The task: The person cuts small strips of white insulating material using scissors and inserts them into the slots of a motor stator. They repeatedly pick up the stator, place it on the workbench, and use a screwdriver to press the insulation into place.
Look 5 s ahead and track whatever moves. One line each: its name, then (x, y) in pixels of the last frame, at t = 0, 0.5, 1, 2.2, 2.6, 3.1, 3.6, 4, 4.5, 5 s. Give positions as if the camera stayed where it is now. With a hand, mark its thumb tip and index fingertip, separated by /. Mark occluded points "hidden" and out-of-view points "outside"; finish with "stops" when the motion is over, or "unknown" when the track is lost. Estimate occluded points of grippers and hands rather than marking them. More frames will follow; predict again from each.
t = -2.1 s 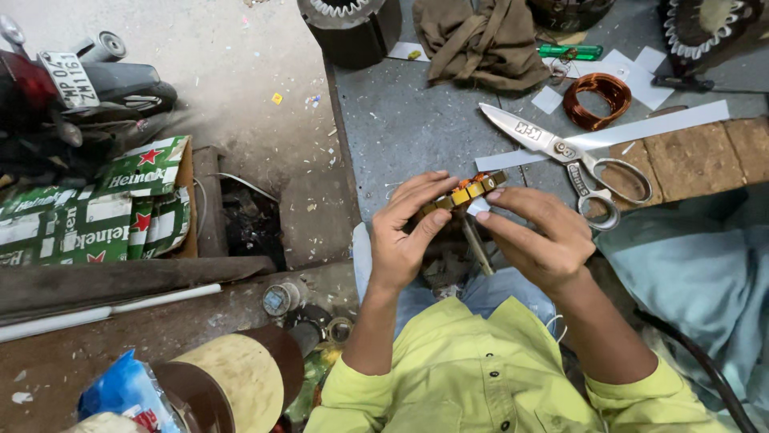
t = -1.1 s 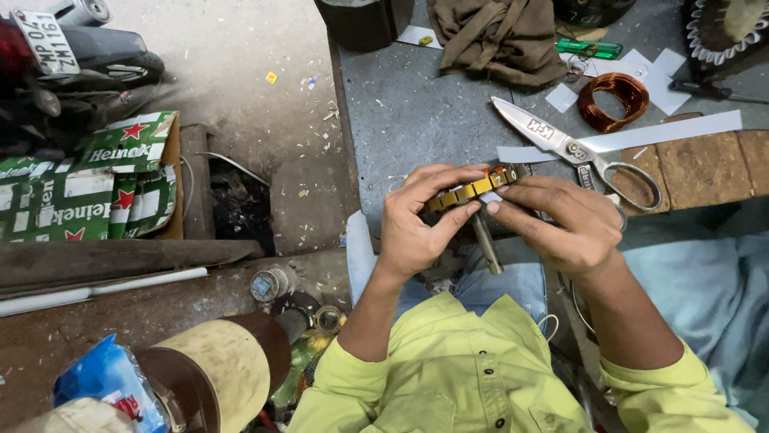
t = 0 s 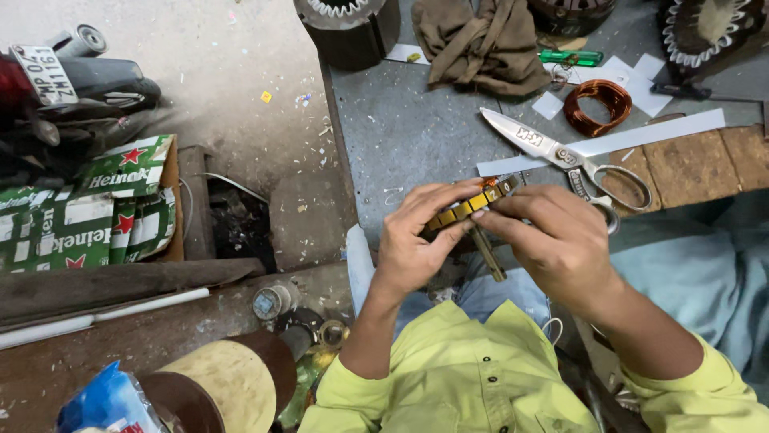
flat copper-wound stator with shaft: (466, 207) (466, 203) (483, 237) (440, 196) (436, 198) (424, 189) (429, 183) (433, 194) stops
black-handled screwdriver: (706, 95) (706, 95) (706, 95) (706, 95) (706, 95) (706, 95) (761, 112) (613, 179) (534, 162) (515, 176)
left hand: (468, 224)/(471, 188) (470, 223)/(471, 187) (490, 253)/(480, 223) (447, 216)/(441, 181) (440, 212)/(431, 183) (424, 200)/(417, 171) (428, 197)/(419, 167) (436, 210)/(428, 178) stops
right hand: (501, 227)/(482, 212) (493, 215)/(495, 199) (492, 235)/(504, 213) (472, 197)/(472, 193) (467, 197)/(456, 193) (723, 112)/(713, 92) (738, 122)/(733, 114) (565, 174)/(611, 158) (510, 168)/(557, 147) (496, 181)/(516, 159)

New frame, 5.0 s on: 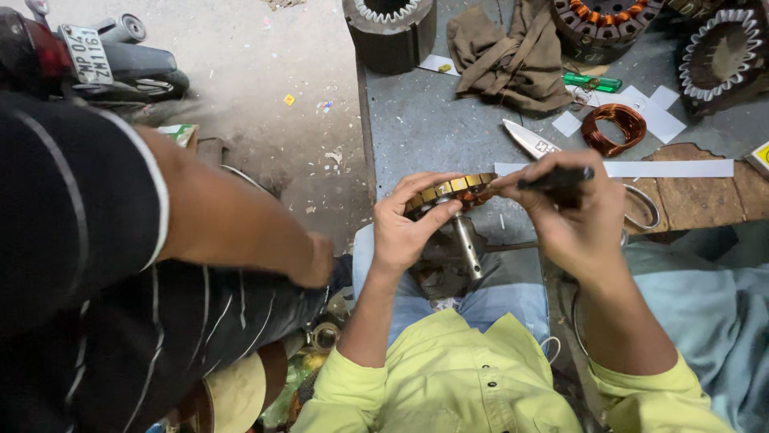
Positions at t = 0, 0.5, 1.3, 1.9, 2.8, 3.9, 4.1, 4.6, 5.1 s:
flat copper-wound stator with shaft: (451, 196) (454, 187) (446, 172) (434, 157) stops
large silver scissors: (547, 149) (547, 149) (547, 149) (547, 149) hidden hidden (587, 311) (529, 296) (523, 289)
black-handled screwdriver: (535, 183) (556, 175) (592, 99) (492, 160) stops
long white insulation strip: (625, 170) (625, 170) (625, 170) (625, 170) (625, 170) (583, 176) (600, 165) (579, 176) (572, 177)
left hand: (458, 208)/(453, 180) (458, 198)/(451, 168) (449, 167)/(441, 140) (413, 150)/(390, 135) (526, 225)/(516, 179) (509, 203)/(509, 187) (509, 218)/(509, 200) (504, 222)/(498, 200) (501, 218)/(495, 196)
right hand: (515, 188)/(536, 168) (528, 181)/(559, 169) (559, 108)/(592, 82) (615, 218)/(610, 185) unknown

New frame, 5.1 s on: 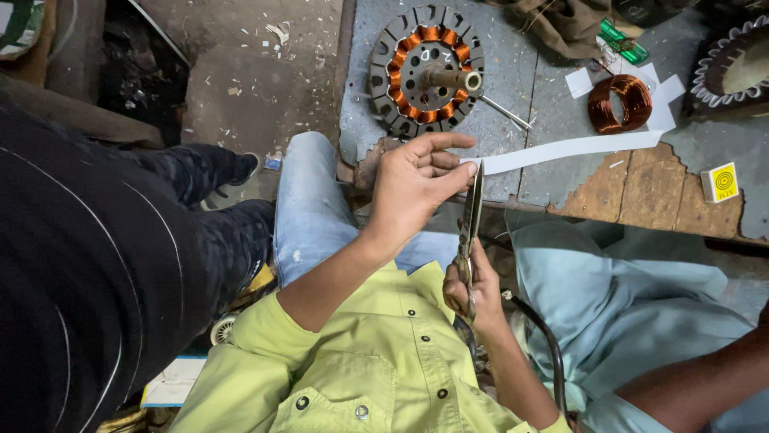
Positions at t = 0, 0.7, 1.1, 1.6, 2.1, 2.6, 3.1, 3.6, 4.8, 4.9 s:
flat copper-wound stator with shaft: (427, 72) (427, 72) (427, 72) (427, 72) (427, 72) (427, 72) (443, 112) (449, 140) stops
large silver scissors: (466, 247) (470, 243) (460, 240) (512, 223) (581, 134) stops
long white insulation strip: (565, 148) (557, 155) (554, 156) (561, 155) (582, 146) stops
small white insulation piece: hidden hidden hidden hidden (465, 193) (526, 204) (526, 185) (466, 159) stops
left hand: (471, 169)/(472, 143) (465, 165)/(466, 126) (464, 170)/(465, 134) (459, 177)/(463, 151) (456, 196)/(467, 173) (421, 67)/(421, 44) (417, 97)/(432, 71) (423, 144)/(442, 118) (453, 156)/(464, 122) (453, 156)/(464, 122)
right hand: (442, 283)/(464, 227) (455, 286)/(464, 235) (433, 281)/(460, 223) (477, 267)/(513, 207) (559, 187)/(581, 140) (532, 202)/(539, 190) (528, 191)/(552, 172) (466, 175)/(471, 165) (476, 165)/(471, 155) (476, 167)/(470, 156)

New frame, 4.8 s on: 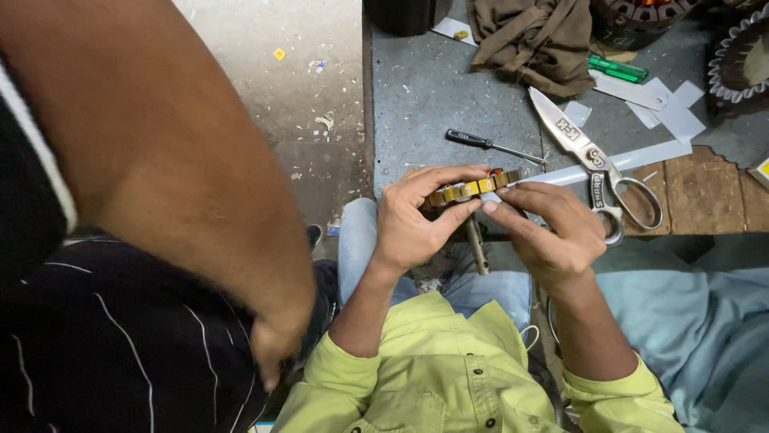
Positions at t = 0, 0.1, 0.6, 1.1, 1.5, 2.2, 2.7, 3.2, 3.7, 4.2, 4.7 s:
flat copper-wound stator with shaft: (471, 191) (472, 191) (472, 193) (485, 197) (482, 197) (461, 227) (458, 223) (466, 172) (481, 175) (464, 178) (443, 179)
black-handled screwdriver: (490, 144) (490, 144) (490, 144) (490, 144) (490, 144) (490, 144) (490, 144) (490, 144) (521, 127) (654, 148) (576, 153)
left hand: (476, 202)/(477, 173) (476, 202)/(477, 173) (473, 207)/(478, 172) (475, 212)/(483, 175) (475, 215)/(480, 178) (476, 244)/(470, 211) (476, 253)/(472, 219) (470, 193)/(451, 147) (475, 195)/(482, 150) (482, 203)/(478, 152) (485, 200)/(479, 150)
right hand: (500, 206)/(490, 199) (501, 207)/(490, 200) (501, 214)/(486, 199) (509, 230)/(493, 205) (511, 224)/(493, 205) (480, 229)/(492, 204) (482, 234)/(493, 215) (534, 155)/(530, 125) (532, 153)/(543, 140) (600, 163)/(631, 143) (537, 162)/(597, 143)

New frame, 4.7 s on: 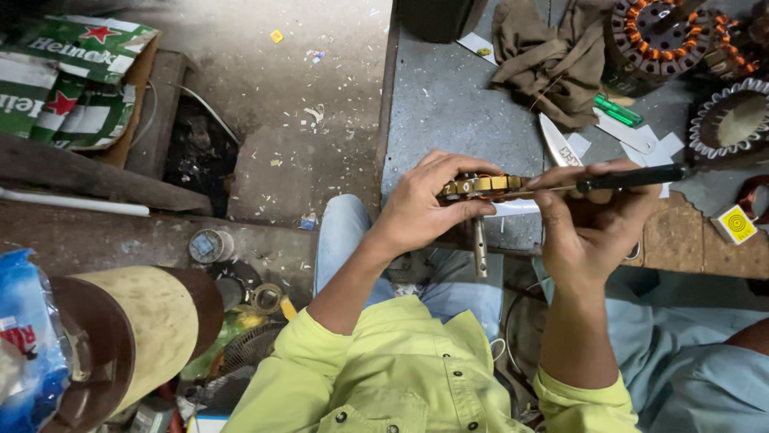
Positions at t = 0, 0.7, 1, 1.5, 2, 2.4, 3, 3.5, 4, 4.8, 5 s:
flat copper-wound stator with shaft: (481, 188) (481, 183) (481, 183) (472, 177) (474, 177) (479, 180) (467, 141) (463, 151) stops
large silver scissors: (565, 154) (565, 154) (565, 154) (565, 154) (565, 154) (565, 154) (565, 154) (565, 154) (565, 154) (624, 214) (671, 246)
black-handled screwdriver: (583, 184) (553, 152) (589, 157) (565, 195) (604, 196) (531, 237) (529, 126) (532, 144) stops
long white insulation strip: (523, 207) (523, 207) (523, 207) (523, 207) (523, 207) (523, 207) (523, 207) (523, 207) (523, 207) (592, 235) (605, 248)
left hand: (490, 215)/(492, 167) (496, 205)/(499, 165) (495, 206)/(498, 164) (484, 192)/(483, 159) (480, 189)/(480, 156) (485, 189)/(484, 157) (473, 111)/(452, 81) (421, 145)/(402, 105) (470, 262)/(474, 243) (468, 267)/(488, 242) (478, 271)/(498, 254)
right hand: (542, 187)/(600, 178) (527, 170)/(568, 145) (545, 163)/(595, 149) (518, 180)/(565, 175) (568, 182)/(610, 185) (522, 202)/(551, 202) (540, 144)/(535, 108) (539, 366)/(619, 314) (581, 256)/(602, 226) (604, 272)/(636, 230) (629, 298)/(680, 257)

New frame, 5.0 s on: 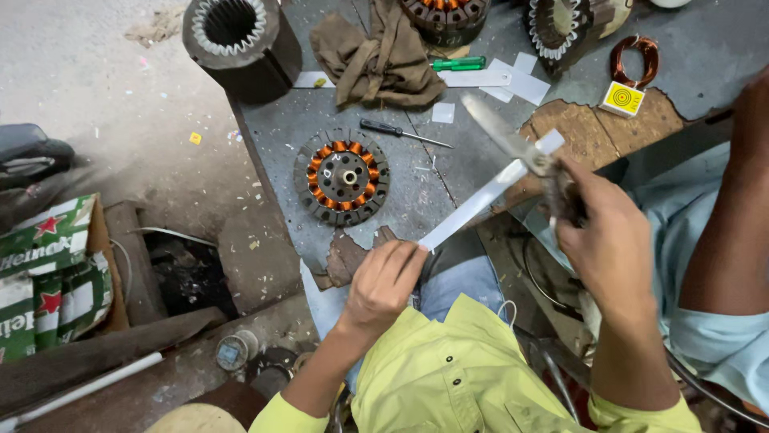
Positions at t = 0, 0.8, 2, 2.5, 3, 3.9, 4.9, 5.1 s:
flat copper-wound stator with shaft: (342, 178) (342, 178) (342, 178) (342, 178) (348, 167) (381, 211) (384, 221) (386, 220)
large silver scissors: (538, 161) (449, 274) (475, 135) (464, 137) stops
long white insulation strip: (490, 192) (459, 165) (456, 159) stops
small white insulation piece: hidden hidden (417, 227) (447, 226) (473, 199) (395, 222) stops
left hand: (414, 266)/(419, 243) (416, 222)/(406, 200) (411, 233)/(413, 215) (424, 239)/(421, 221) (309, 139)/(309, 131) (363, 236)/(360, 203) (387, 232)/(377, 207) (387, 235)/(377, 205)
right hand: (553, 215)/(567, 158) (481, 330)/(473, 264) (490, 183)/(500, 124) (468, 228)/(465, 218) (477, 204)/(481, 180) (408, 230)/(402, 225) (402, 232)/(392, 226) (406, 233)/(388, 226)

